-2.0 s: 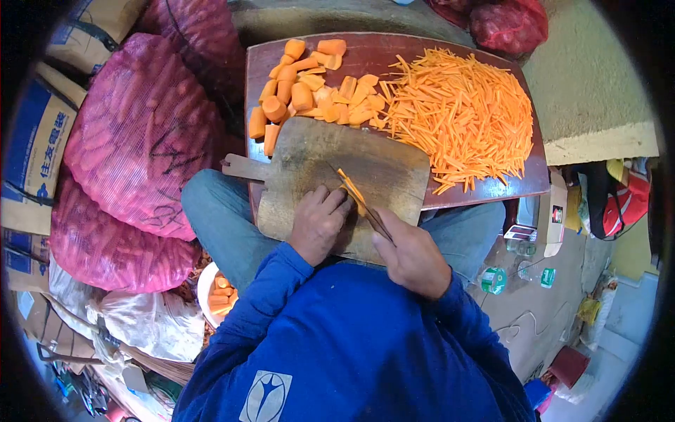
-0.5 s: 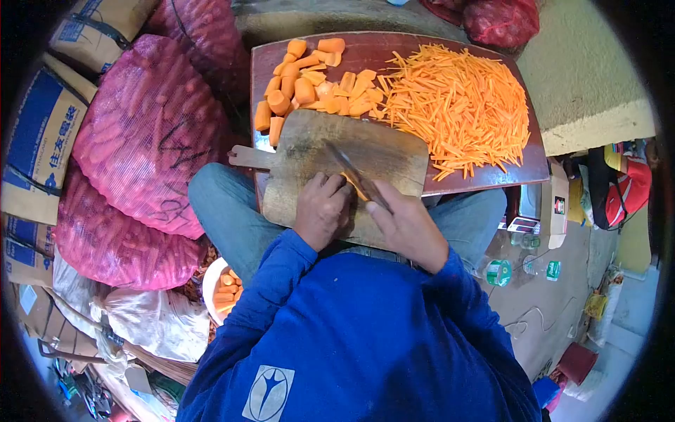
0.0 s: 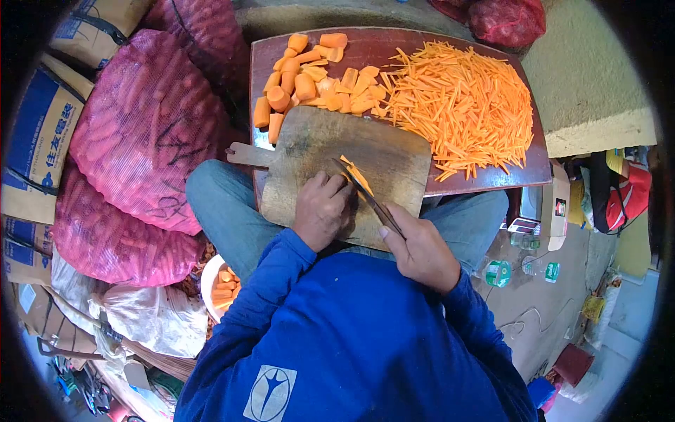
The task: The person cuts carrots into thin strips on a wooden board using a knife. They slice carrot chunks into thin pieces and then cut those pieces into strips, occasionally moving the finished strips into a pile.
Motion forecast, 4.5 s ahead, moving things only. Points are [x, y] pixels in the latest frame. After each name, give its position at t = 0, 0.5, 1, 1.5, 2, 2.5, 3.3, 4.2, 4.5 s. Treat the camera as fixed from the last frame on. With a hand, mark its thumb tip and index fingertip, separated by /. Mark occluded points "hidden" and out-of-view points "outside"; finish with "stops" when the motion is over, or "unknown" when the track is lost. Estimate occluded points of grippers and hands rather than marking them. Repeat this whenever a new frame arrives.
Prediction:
kitchen knife: [371, 200] [352, 189] [372, 180] [373, 201] [472, 124] [407, 174] [414, 172] [396, 204] [377, 183]
carrot slice: hidden hidden hidden hidden hidden hidden [346, 92] [366, 174] [367, 176]
left hand: [346, 204]/[351, 188] [345, 202]/[348, 191] [349, 190]/[347, 184] [331, 181]/[330, 175] [334, 183]/[332, 177] [352, 115]/[346, 108] [357, 90]/[364, 84] [356, 198]/[367, 180] [355, 195]/[365, 179]
right hand: [384, 232]/[382, 211] [362, 221]/[369, 202] [384, 214]/[380, 192] [389, 234]/[386, 209] [474, 160]/[476, 144] [420, 204]/[419, 187] [423, 202]/[423, 183] [403, 241]/[407, 213] [387, 218]/[390, 190]

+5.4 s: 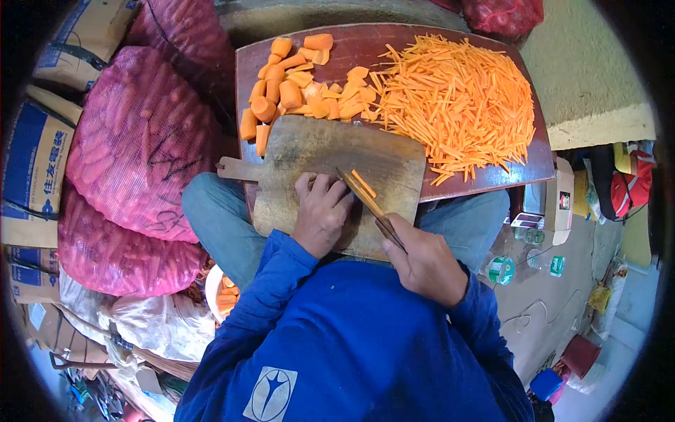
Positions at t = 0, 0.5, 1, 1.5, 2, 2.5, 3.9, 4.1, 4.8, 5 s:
kitchen knife: [371, 209] [359, 194] [366, 202] [357, 196] [363, 194] [365, 213] [400, 192] [395, 220] [397, 218] [391, 214]
carrot slice: hidden hidden hidden hidden hidden hidden [350, 158] [351, 176] [347, 178] [340, 181]
left hand: [346, 208]/[351, 191] [346, 211]/[351, 191] [344, 210]/[347, 189] [344, 213]/[347, 191] [343, 190]/[339, 185] [316, 173]/[314, 175] [338, 183]/[327, 160] [343, 189]/[339, 170] [338, 191]/[341, 172] [335, 193]/[336, 172]
right hand: [384, 245]/[388, 220] [370, 228]/[374, 200] [381, 233]/[377, 208] [373, 229]/[374, 206] [381, 230]/[379, 206] [386, 245]/[381, 225] [418, 224]/[417, 200] [408, 254]/[407, 230] [414, 249]/[408, 227] [415, 247]/[405, 227]

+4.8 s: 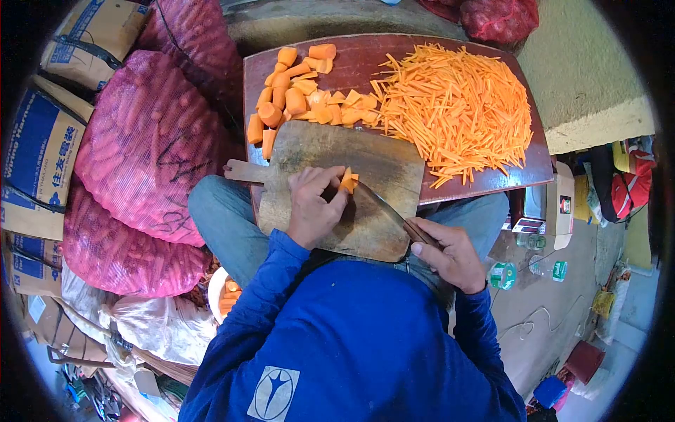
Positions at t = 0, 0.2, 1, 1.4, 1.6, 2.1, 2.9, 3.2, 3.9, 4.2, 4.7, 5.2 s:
kitchen knife: [397, 216] [391, 214] [363, 189] [369, 207] [361, 211] [356, 200] [351, 205] [341, 194] [349, 200] [342, 199] stops
carrot slice: [349, 180] [342, 183] [345, 195] [343, 191] [346, 194] [344, 191] [341, 193] [339, 185] [338, 194] [343, 189] stops
left hand: [340, 192]/[343, 174] [337, 194]/[339, 174] [340, 206]/[338, 186] [337, 213]/[342, 195] [334, 214]/[339, 193] [335, 209]/[340, 192] [331, 213]/[334, 195] stops
right hand: [413, 246]/[407, 225] [414, 245]/[404, 226] [377, 217]/[373, 201] [382, 237]/[381, 213] [374, 245]/[376, 211] [368, 231]/[368, 205] [362, 235]/[362, 210] [355, 224]/[354, 202] [363, 231]/[361, 210] [356, 227]/[356, 210] [358, 229]/[359, 212] [358, 235]/[359, 219]

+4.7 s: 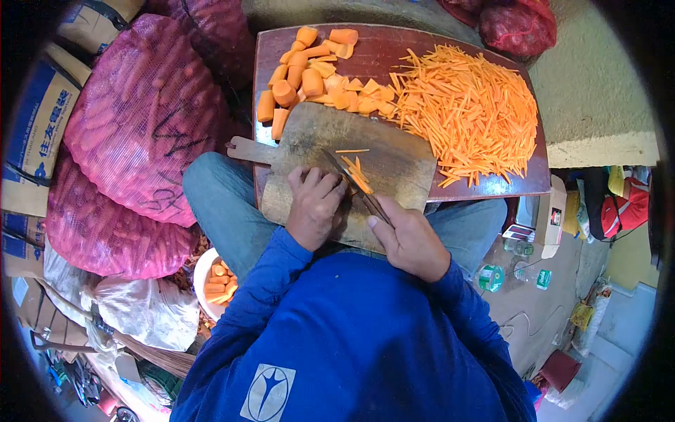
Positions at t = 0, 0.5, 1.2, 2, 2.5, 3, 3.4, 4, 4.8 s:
kitchen knife: [360, 190] [359, 193] [363, 188] [361, 216] [356, 216] [353, 220] [392, 168] [424, 165] [420, 173]
carrot slice: [356, 178] [358, 180] [354, 183] [371, 175] [371, 175] [371, 175] hidden hidden hidden
left hand: [338, 205]/[346, 184] [340, 202]/[345, 184] [340, 186]/[339, 176] [370, 187]/[376, 146] [363, 185]/[364, 142] [344, 152]/[337, 128] [312, 181]/[307, 168] [342, 166]/[337, 153] [354, 94]/[357, 80]
right hand: [373, 222]/[373, 204] [373, 227]/[374, 211] [377, 228]/[374, 205] [387, 244]/[388, 223] [384, 245]/[384, 224] [372, 258]/[376, 230] [408, 195]/[406, 172] [429, 196]/[436, 167] [424, 201]/[425, 180]

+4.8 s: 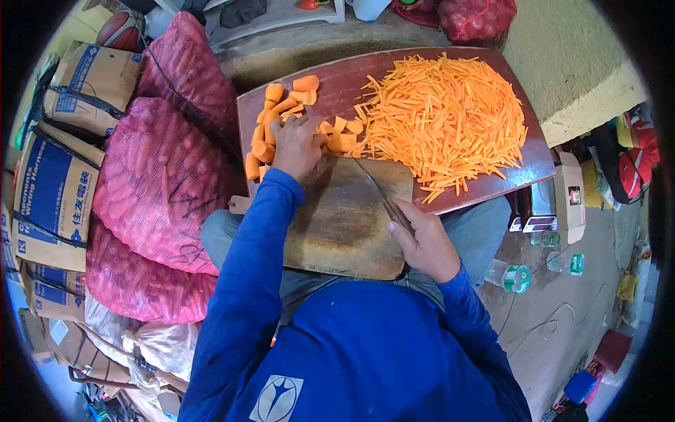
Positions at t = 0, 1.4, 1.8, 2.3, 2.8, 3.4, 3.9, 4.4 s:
kitchen knife: [384, 198] [357, 235] [344, 224] [342, 226] [339, 223] [334, 221] [332, 219] [353, 225]
carrot slice: [320, 131] [339, 213] [338, 213] [337, 214] [339, 213] [339, 214] [338, 214] hidden
left hand: [322, 137]/[321, 124] [331, 235]/[336, 216] [331, 232]/[335, 214] [330, 232]/[332, 215] [330, 234]/[331, 216] [333, 238]/[330, 218] [331, 235]/[329, 220] [323, 220]/[318, 218]
right hand: [392, 225]/[391, 204] [372, 267]/[370, 237] [365, 259]/[361, 229] [356, 257]/[356, 234] [355, 255]/[352, 229] [351, 253]/[348, 230] [349, 248]/[347, 226] [373, 252]/[371, 233]

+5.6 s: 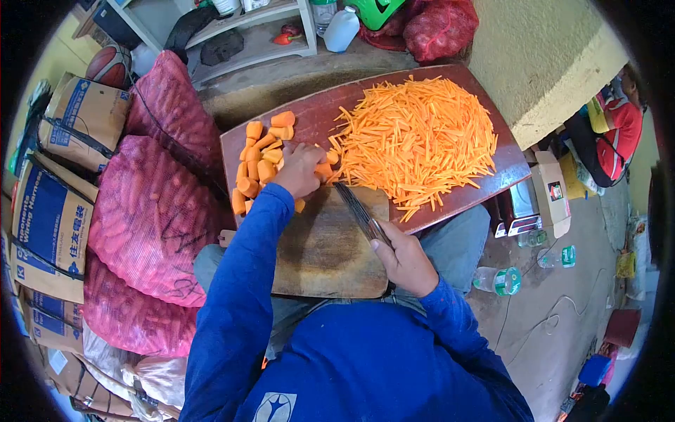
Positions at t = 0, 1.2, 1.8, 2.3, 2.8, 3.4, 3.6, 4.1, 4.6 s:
kitchen knife: [364, 217] [342, 252] [327, 239] [321, 239] [319, 240] [333, 256] [316, 242] [318, 244] [321, 247]
carrot slice: [322, 170] [330, 241] [328, 240] [327, 242] [325, 242] [329, 244] [320, 237] stops
left hand: [315, 177]/[322, 164] [333, 261]/[329, 244] [330, 264]/[329, 244] [327, 266]/[327, 243] [326, 266]/[324, 243] [323, 266]/[322, 246] [324, 267]/[323, 247] [320, 267]/[321, 248] [318, 265]/[318, 248]
right hand: [374, 242]/[372, 225] [363, 282]/[355, 258] [349, 265]/[344, 242] [342, 266]/[339, 242] [337, 265]/[335, 244] [354, 284]/[348, 258] [338, 272]/[334, 248] [336, 273]/[336, 249] [338, 276]/[339, 255]

